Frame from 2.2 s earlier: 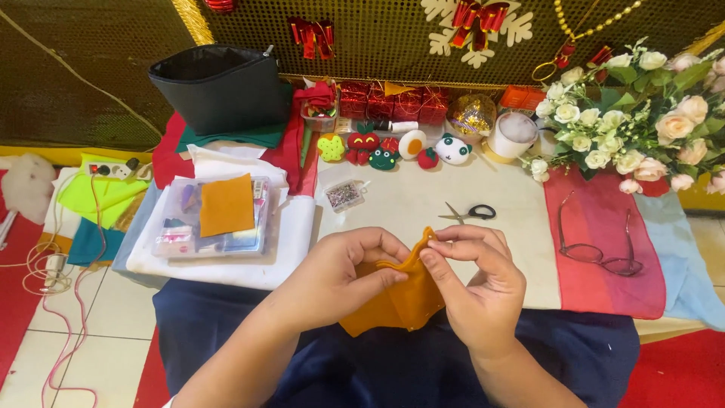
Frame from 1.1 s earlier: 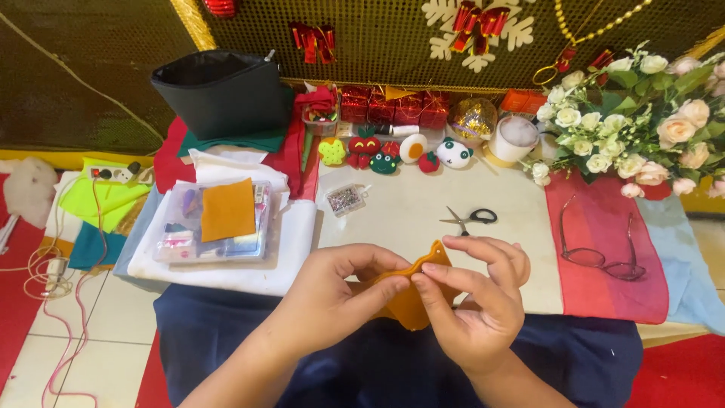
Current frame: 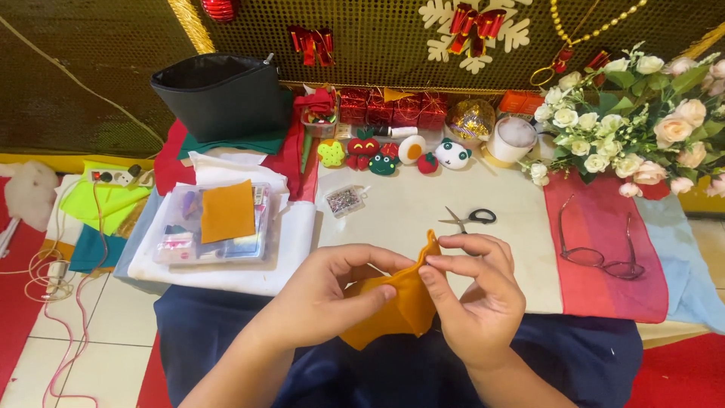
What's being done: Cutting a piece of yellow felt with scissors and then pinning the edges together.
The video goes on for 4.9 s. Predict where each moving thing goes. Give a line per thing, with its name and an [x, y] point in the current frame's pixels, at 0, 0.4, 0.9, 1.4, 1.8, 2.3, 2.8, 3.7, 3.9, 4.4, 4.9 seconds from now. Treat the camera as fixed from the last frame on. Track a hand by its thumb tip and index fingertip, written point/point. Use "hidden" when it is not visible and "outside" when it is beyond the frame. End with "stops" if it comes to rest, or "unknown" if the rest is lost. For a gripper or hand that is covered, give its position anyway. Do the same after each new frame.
pinned yellow felt piece: [399, 301] [396, 305] [394, 318] [393, 308] [393, 277] [415, 264] [423, 269] [425, 268] [408, 281] [396, 288] [420, 249]
left hand: [392, 288]/[411, 268] [396, 286]/[413, 267] [384, 308]/[410, 276] [392, 286]/[408, 269] [378, 256]/[385, 229] [390, 247]/[387, 232] [417, 262]/[412, 249] [406, 272]/[393, 196] [385, 274]/[394, 221] [392, 282]/[377, 206] [403, 293]/[396, 227]
right hand: [425, 265]/[431, 260] [423, 268]/[428, 260] [426, 280]/[430, 273] [423, 278]/[429, 236] [423, 297]/[426, 238] [442, 271]/[469, 216] [425, 268]/[454, 218] [451, 253]/[479, 221] [427, 274]/[442, 219] [419, 280]/[421, 273] [473, 234]/[473, 225]

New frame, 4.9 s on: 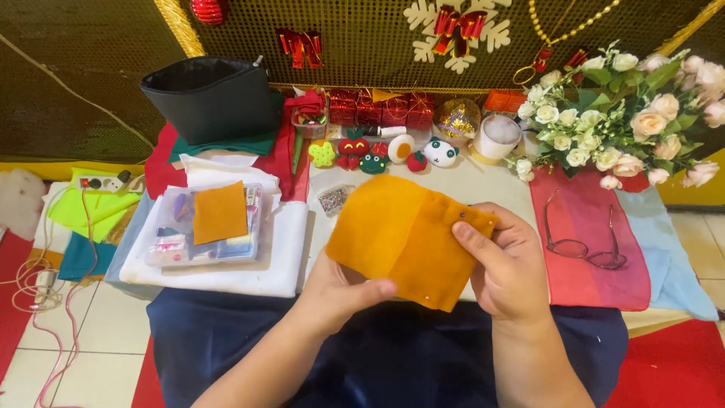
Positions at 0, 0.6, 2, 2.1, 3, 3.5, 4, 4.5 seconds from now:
pinned yellow felt piece: [410, 241] [416, 258] [409, 237] [405, 229] [393, 234] [396, 237] [380, 234] [381, 239]
left hand: [394, 283]/[386, 221] [314, 267]/[372, 213] [366, 233]/[368, 207] [369, 233]/[367, 198] [401, 265]/[384, 226] [387, 249]/[391, 227] [381, 228]/[378, 231] [369, 231]/[366, 232]
right hand: [460, 226]/[460, 218] [477, 250]/[490, 163] [426, 243]/[431, 169] [418, 234]/[431, 177] [391, 269]/[389, 224] [419, 244]/[437, 214] [382, 245]/[393, 209] [392, 246]/[387, 226]

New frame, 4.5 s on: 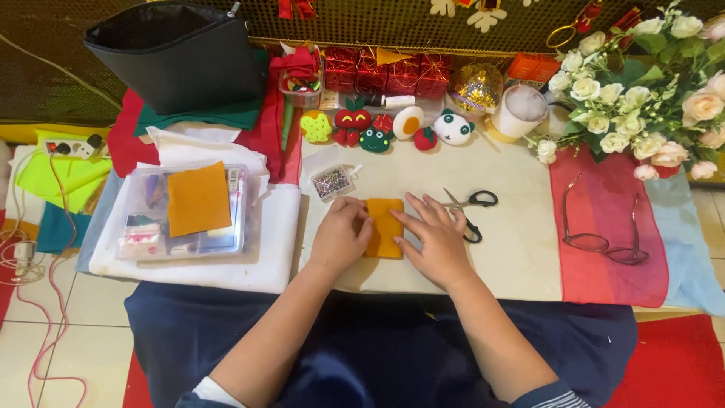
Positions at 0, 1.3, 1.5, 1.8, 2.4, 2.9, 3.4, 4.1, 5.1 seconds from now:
pinned yellow felt piece: [383, 229] [379, 230] [378, 230] [376, 226] [397, 230] stops
left hand: [370, 220]/[367, 220] [382, 250]/[365, 200] [353, 223]/[357, 194] [356, 234]/[359, 215] [359, 230]/[359, 208] [400, 259]/[390, 214] [394, 266]/[378, 216] [374, 266]/[329, 196] [412, 306]/[400, 217]
right hand: [396, 238]/[390, 214] [379, 260]/[388, 203] [389, 239]/[377, 224] [379, 233]/[362, 227] [448, 224]/[437, 215] [395, 249]/[414, 206] [396, 251]/[414, 207] [445, 268]/[474, 218] [376, 282]/[402, 221]

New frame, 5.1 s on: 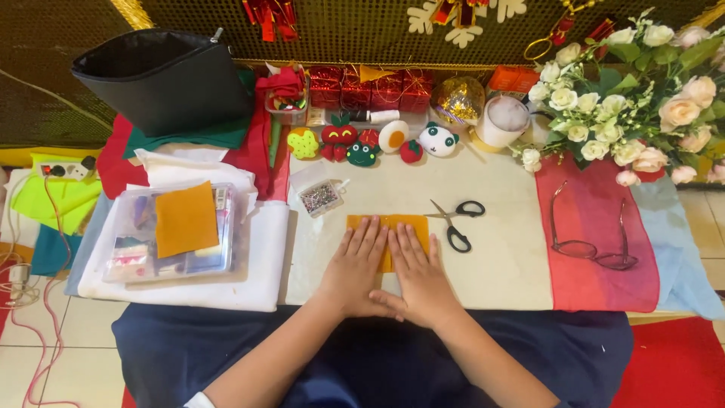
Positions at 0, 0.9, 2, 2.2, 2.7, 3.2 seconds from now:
left hand: [401, 320]/[387, 230] [399, 312]/[376, 228] [250, 201]/[230, 158] [318, 200]/[283, 145] [351, 239]/[308, 194] [351, 240]/[309, 197]
right hand: [365, 296]/[389, 234] [363, 283]/[394, 222] [524, 274]/[537, 274] [502, 266]/[520, 258] [466, 163]/[468, 159] [434, 92]/[426, 92]

